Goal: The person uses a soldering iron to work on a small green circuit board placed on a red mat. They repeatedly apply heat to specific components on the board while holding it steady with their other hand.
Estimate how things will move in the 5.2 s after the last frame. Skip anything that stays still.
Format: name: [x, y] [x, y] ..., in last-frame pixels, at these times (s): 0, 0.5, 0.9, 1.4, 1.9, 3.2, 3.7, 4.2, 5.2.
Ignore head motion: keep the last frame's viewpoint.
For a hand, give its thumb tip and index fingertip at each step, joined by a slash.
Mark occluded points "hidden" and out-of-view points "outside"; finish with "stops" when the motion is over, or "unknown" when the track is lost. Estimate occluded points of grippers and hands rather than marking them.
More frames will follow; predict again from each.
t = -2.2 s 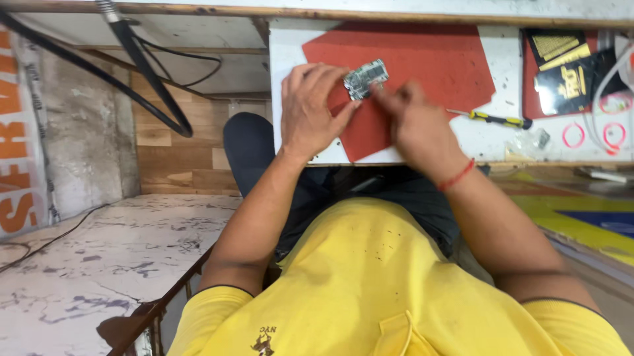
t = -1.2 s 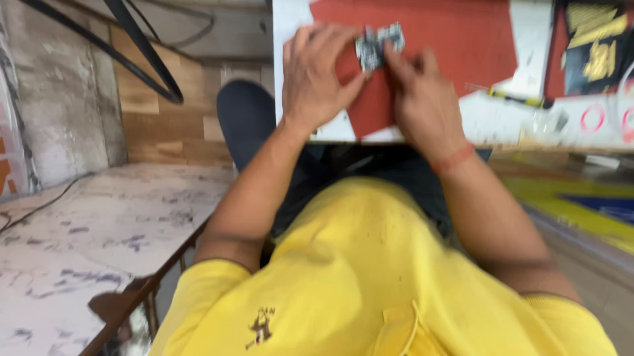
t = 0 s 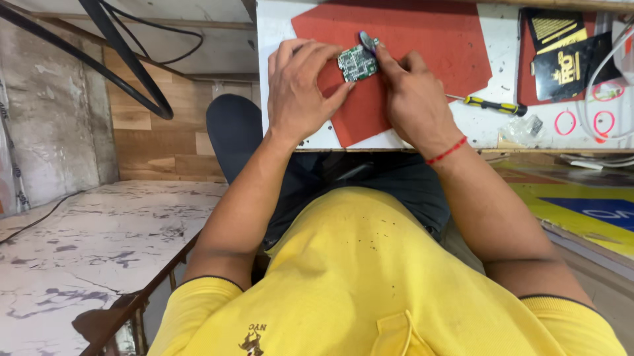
purple and teal toothbrush: [375, 46] [373, 50] [371, 48] [359, 77] [359, 71] [383, 45] [358, 72] [358, 61] [368, 56]
right hand: [397, 85]/[377, 52] [400, 86]/[370, 57] [399, 82]/[371, 55] [385, 105]/[360, 69] [397, 93]/[371, 59] [408, 88]/[390, 53] [388, 100]/[369, 68] [400, 73]/[373, 47] [405, 80]/[377, 48]

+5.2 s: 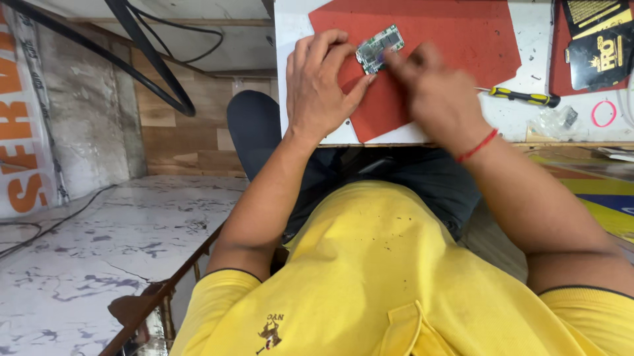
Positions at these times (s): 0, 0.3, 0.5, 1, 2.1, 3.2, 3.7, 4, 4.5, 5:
small green circuit board: [379, 48] [380, 54] [380, 52] [382, 53] [380, 54] [380, 48] [387, 47] [383, 65] [381, 48] [380, 51]
purple and teal toothbrush: [385, 55] [405, 31] [383, 66] [382, 64] [404, 36] [373, 65] [388, 69] [388, 74] [397, 33] [464, 45]
left hand: [369, 80]/[354, 50] [371, 82]/[356, 52] [371, 83]/[356, 54] [372, 83]/[355, 46] [370, 82]/[357, 50] [369, 81]/[354, 51] [374, 79]/[358, 49] [372, 95]/[358, 61] [370, 78]/[355, 51] [368, 81]/[353, 48]
right hand: [423, 79]/[395, 47] [427, 72]/[402, 42] [423, 86]/[393, 58] [413, 97]/[388, 59] [423, 86]/[398, 48] [420, 77]/[390, 53] [424, 93]/[399, 64] [416, 106]/[392, 74] [429, 72]/[403, 37] [529, 62]/[546, 25]

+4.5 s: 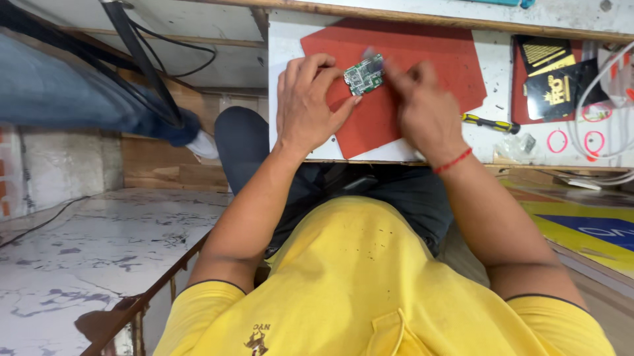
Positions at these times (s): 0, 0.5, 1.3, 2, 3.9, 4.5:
purple and teal toothbrush: [379, 64] [436, 79] [381, 93] [371, 101] [459, 64] [464, 88]
left hand: [355, 102]/[342, 77] [353, 104]/[340, 74] [353, 98]/[338, 69] [353, 102]/[341, 74] outside [298, 129]/[287, 103]
right hand: [406, 99]/[384, 67] [489, 96]/[501, 67] [406, 128]/[389, 98] [393, 121]/[383, 97] [445, 105]/[455, 82] [385, 104]/[390, 77]

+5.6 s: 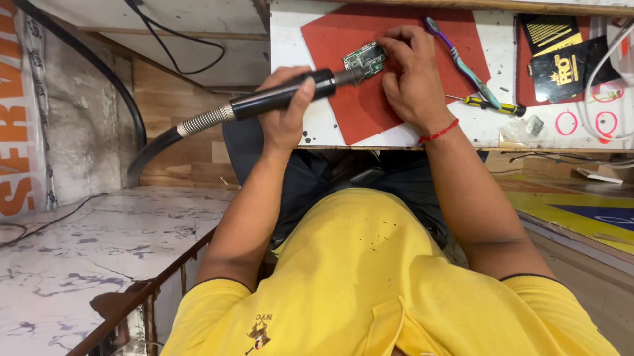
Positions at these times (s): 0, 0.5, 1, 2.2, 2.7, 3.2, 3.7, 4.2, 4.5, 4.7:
small green circuit board: [365, 60] [363, 68] [350, 60] [347, 55] [343, 60] [345, 60] [346, 58] [349, 54] stops
black hot-air soldering gun with hose: [284, 94] [284, 84] [246, 84] [271, 93] [282, 102] [274, 96] [269, 98] [280, 95] [290, 98] [292, 98]
left hand: [308, 80]/[304, 68] [315, 77]/[308, 62] [289, 70]/[285, 66] [298, 76]/[293, 77] [302, 78]/[294, 74] [301, 79]/[294, 73] [300, 81]/[291, 69] [309, 83]/[301, 71] [310, 75]/[298, 65] [316, 79]/[305, 68]
right hand: [396, 72]/[381, 40] [385, 73]/[377, 47] [383, 60]/[370, 39] [380, 49]/[373, 35] [375, 54]/[361, 39] [375, 53]/[361, 40] [376, 50]/[365, 34] [376, 55]/[367, 34] [376, 53]/[365, 32] [375, 49]/[369, 30]

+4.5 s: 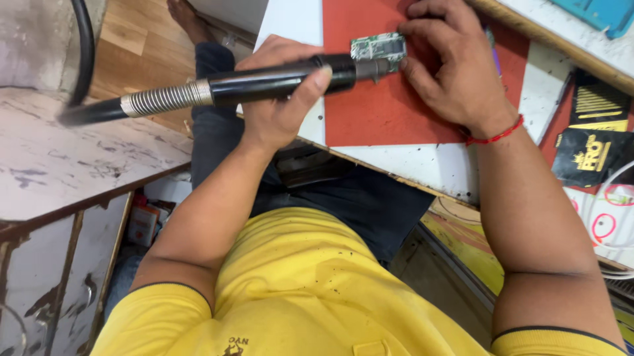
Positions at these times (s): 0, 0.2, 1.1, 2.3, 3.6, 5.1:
black hot-air soldering gun with hose: [282, 79] [285, 79] [282, 73] [269, 67] [279, 74] [274, 69]
left hand: [318, 60]/[309, 40] [324, 67]/[316, 47] [326, 73]/[318, 51] [314, 68]/[303, 45] [321, 60]/[312, 37] [318, 61]/[307, 63]

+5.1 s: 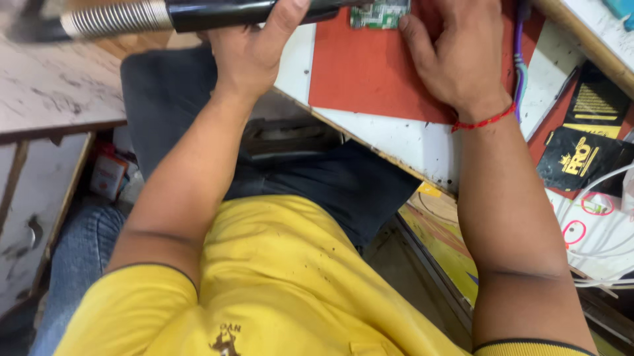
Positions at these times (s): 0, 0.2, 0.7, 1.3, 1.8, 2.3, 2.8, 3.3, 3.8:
small green circuit board: [379, 12] [378, 9] [379, 15] [389, 10] [384, 6] [379, 13] [382, 9] [384, 0] [389, 13]
black hot-air soldering gun with hose: [253, 12] [253, 10] [250, 4] [278, 29] [261, 2] [259, 9] [262, 12] [265, 8] [263, 13]
left hand: [303, 9]/[292, 12] [303, 11]/[297, 5] [305, 15]/outside [329, 20]/outside [316, 3]/outside [315, 18]/outside [317, 21]/outside [317, 19]/outside [308, 19]/outside
right hand: [408, 24]/outside [405, 31]/outside [403, 34]/[410, 2] [415, 32]/outside [416, 31]/outside [411, 32]/outside [413, 31]/outside [419, 21]/outside [434, 24]/[435, 7]

